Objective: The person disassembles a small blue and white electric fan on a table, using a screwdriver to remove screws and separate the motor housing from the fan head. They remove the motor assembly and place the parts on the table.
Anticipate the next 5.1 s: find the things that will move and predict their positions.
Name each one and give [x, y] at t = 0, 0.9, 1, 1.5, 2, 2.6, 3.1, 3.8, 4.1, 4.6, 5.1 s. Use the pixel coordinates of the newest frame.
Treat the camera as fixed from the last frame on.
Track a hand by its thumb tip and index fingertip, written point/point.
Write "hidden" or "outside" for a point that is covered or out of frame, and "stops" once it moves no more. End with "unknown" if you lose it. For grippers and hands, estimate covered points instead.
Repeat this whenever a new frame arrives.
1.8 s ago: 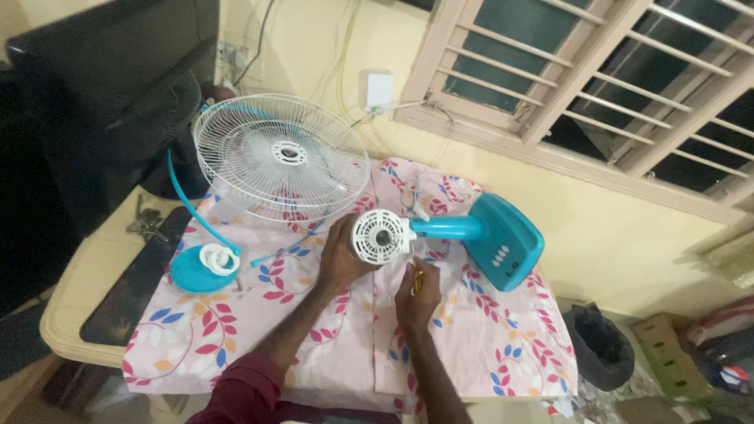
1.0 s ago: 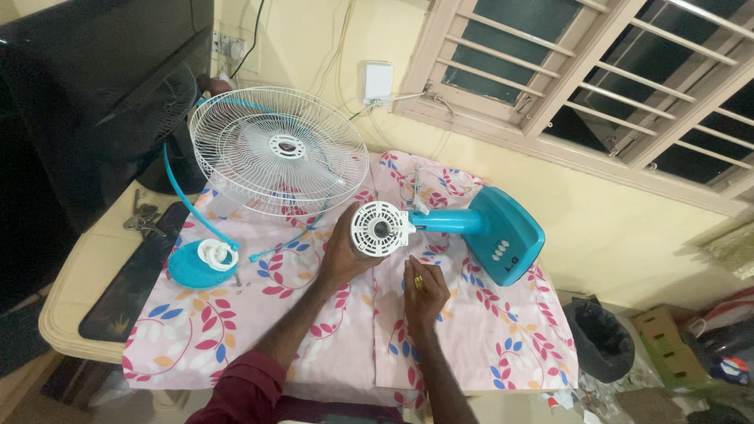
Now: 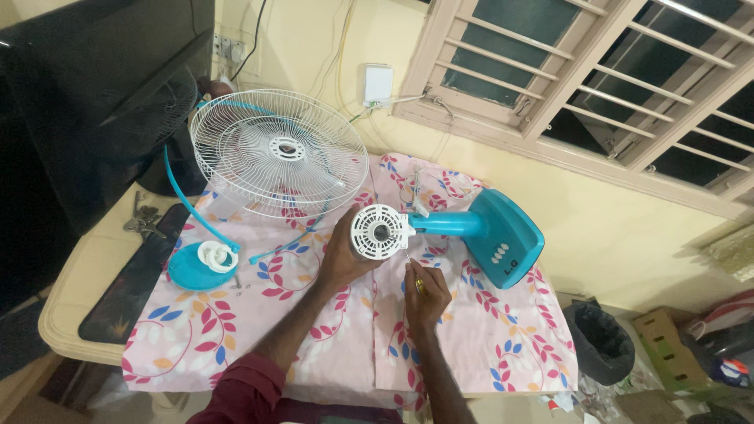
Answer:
blue fan stand with motor: [465, 225] [465, 225] [464, 226] [463, 224] [466, 223] [476, 211] [467, 220] [462, 223] [458, 216] [438, 198] [441, 201]
yellow-handled screwdriver: [418, 280] [419, 282] [419, 284] [414, 281] [420, 246] [447, 226] [438, 236] [402, 266] [365, 297] [359, 280] [374, 267]
round white slotted motor cover: [378, 232] [377, 234] [377, 236] [377, 234] [380, 237] [379, 236] [380, 239] [379, 234] [378, 228] [362, 205] [367, 211]
left hand: [386, 257]/[356, 207] [386, 258]/[355, 208] [385, 263]/[355, 209] [383, 257]/[357, 211] [381, 261]/[357, 211] [381, 264]/[354, 210] [381, 265]/[358, 210] [379, 259]/[357, 209] [386, 262]/[356, 213] [377, 241]/[334, 201] [380, 245]/[346, 200]
right hand: [409, 268]/[414, 259] [409, 268]/[413, 259] [408, 269]/[411, 261] [408, 265]/[408, 261] [416, 251]/[416, 250] [436, 226]/[438, 215] [424, 234]/[426, 226] [384, 257]/[384, 249] [364, 284]/[362, 282] [359, 270]/[358, 266] [363, 259]/[366, 252]

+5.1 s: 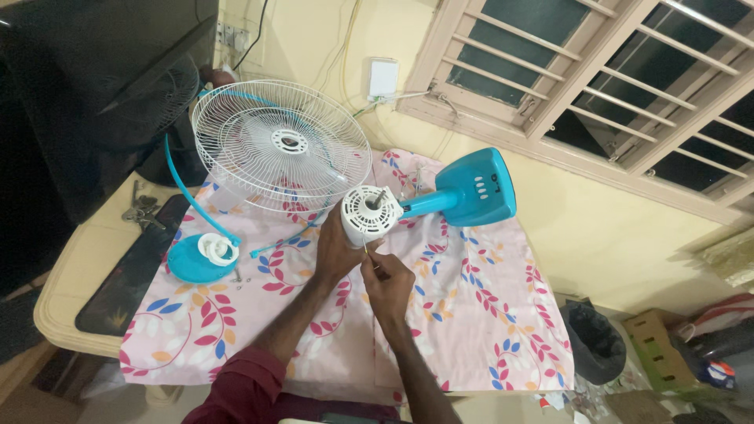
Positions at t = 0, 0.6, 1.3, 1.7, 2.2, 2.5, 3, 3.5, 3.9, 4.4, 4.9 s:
blue fan stand with motor: [445, 200] [446, 201] [446, 199] [447, 201] [446, 203] [448, 204] [474, 207] [464, 220] stops
yellow-handled screwdriver: [376, 265] [376, 266] [372, 264] hidden hidden hidden [416, 209] [410, 227] [405, 224] [395, 215] [387, 213]
round white slotted motor cover: [370, 208] [371, 209] [373, 209] [375, 214] [371, 214] [371, 220] [383, 236] [379, 242] [380, 247] [377, 249] [374, 250]
white cup-shaped motor housing: [357, 231] [357, 232] [358, 232] [359, 235] [356, 237] [358, 240] [364, 227] [370, 213] [365, 211] stops
left hand: [382, 244]/[349, 197] [384, 244]/[352, 197] [383, 246]/[349, 200] [381, 243]/[351, 203] [380, 248]/[351, 204] [381, 253]/[352, 206] [385, 262]/[363, 209] [372, 255]/[367, 214] stops
right hand: [365, 257]/[368, 250] [366, 259]/[367, 255] [365, 259]/[367, 257] [373, 254]/[375, 259] [375, 235]/[377, 230] [380, 239]/[380, 244] [411, 215]/[413, 220] [399, 231]/[400, 220] [390, 231]/[392, 219] [388, 223]/[389, 209] [387, 219]/[383, 205]

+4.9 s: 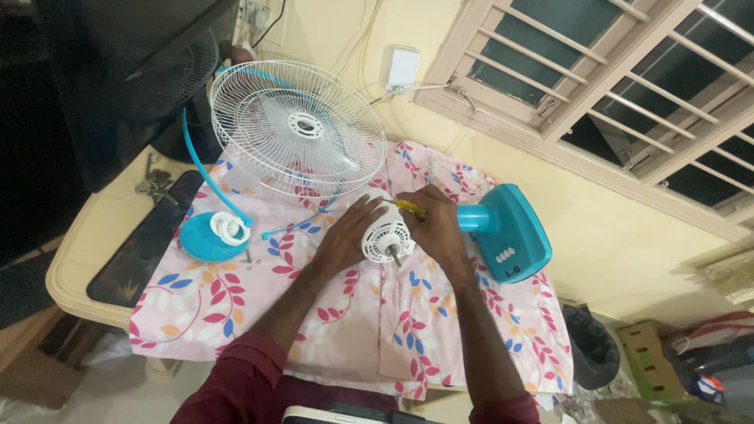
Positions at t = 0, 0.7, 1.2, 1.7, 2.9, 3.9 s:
yellow-handled screwdriver: [404, 205] [389, 183] [380, 184] [363, 188] [391, 204] [392, 205]
right hand: [403, 211]/[400, 197] [381, 193]/[385, 193] [372, 197]/[378, 191] [359, 201]/[367, 192] [383, 214]/[391, 209] [384, 214]/[390, 210]

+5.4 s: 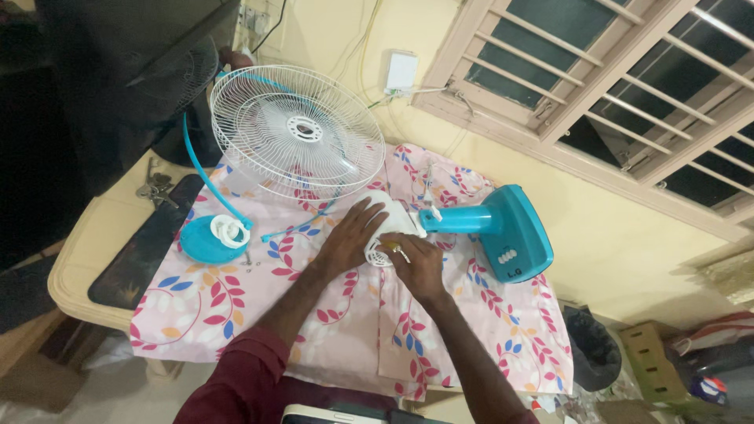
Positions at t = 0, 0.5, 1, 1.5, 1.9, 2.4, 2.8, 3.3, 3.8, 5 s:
yellow-handled screwdriver: [391, 247] [399, 265] [399, 241] [398, 242] [434, 262] [430, 251] [433, 260] [431, 219] [340, 180] [478, 240]
round white slotted motor cover: [379, 251] [389, 245] [394, 239] [396, 240] [395, 245] [395, 247] [393, 259] [387, 204] [342, 150] [324, 165]
white cup-shaped motor housing: [388, 212] [390, 213] [385, 208] [385, 208] [385, 204] [387, 204] [387, 207] [377, 228] [398, 214] [389, 211]
right hand: [383, 249]/[386, 239] [389, 263]/[390, 254] [402, 255]/[400, 245] [401, 252]/[405, 253] [422, 256]/[427, 251] [419, 252]/[416, 252] [421, 264]/[418, 258] [414, 215]/[417, 210] [346, 184]/[338, 170] [464, 225]/[469, 230]

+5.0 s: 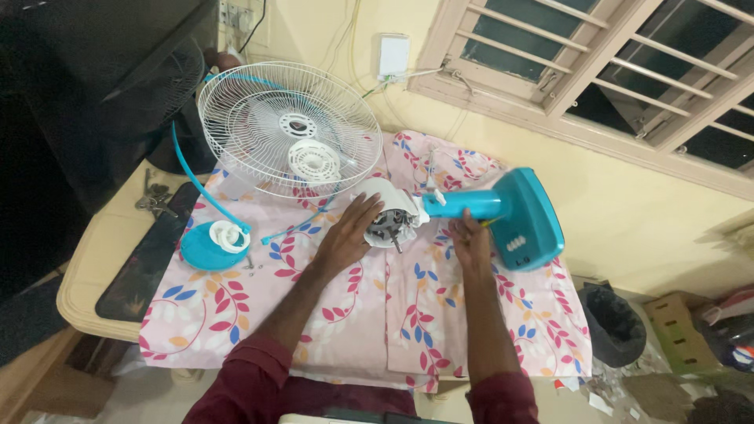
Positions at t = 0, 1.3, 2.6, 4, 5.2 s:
blue fan stand with motor: [481, 205] [499, 234] [502, 230] [502, 228] [529, 237]
yellow-handled screwdriver: [482, 224] [441, 216] hidden hidden hidden
white cup-shaped motor housing: [385, 203] [396, 223] [394, 231] [395, 233] [351, 191]
left hand: [373, 241]/[381, 204] [385, 247]/[383, 214] [398, 263]/[373, 191] [398, 263]/[381, 203] [363, 219]/[316, 179]
right hand: [466, 209]/[472, 214] [436, 227]/[443, 209] [437, 229]/[448, 212] [442, 232]/[454, 218] [477, 219]/[497, 222]

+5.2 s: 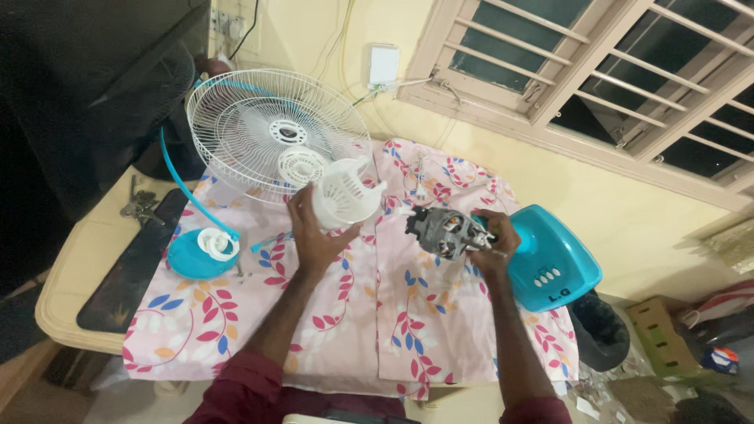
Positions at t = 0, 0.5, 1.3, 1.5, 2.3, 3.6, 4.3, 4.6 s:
blue fan stand with motor: [520, 243] [464, 217] [453, 218] [457, 218] [460, 218] [462, 217] [467, 223] [463, 217]
white cup-shaped motor housing: [345, 196] [309, 189] [333, 196] [339, 196] [267, 122] [278, 106] stops
left hand: [357, 224]/[310, 184] [342, 216]/[297, 189] [351, 222]/[295, 186] [347, 221]/[303, 187] [284, 151]/[239, 119] [355, 287]/[363, 221] [365, 262]/[366, 210] [366, 251]/[363, 204]
right hand: [469, 225]/[488, 228] [399, 232]/[410, 226] [408, 243]/[419, 235] [407, 248]/[419, 237] [409, 248]/[421, 234] [407, 243]/[419, 231] [410, 245]/[433, 223] [419, 239]/[431, 235]

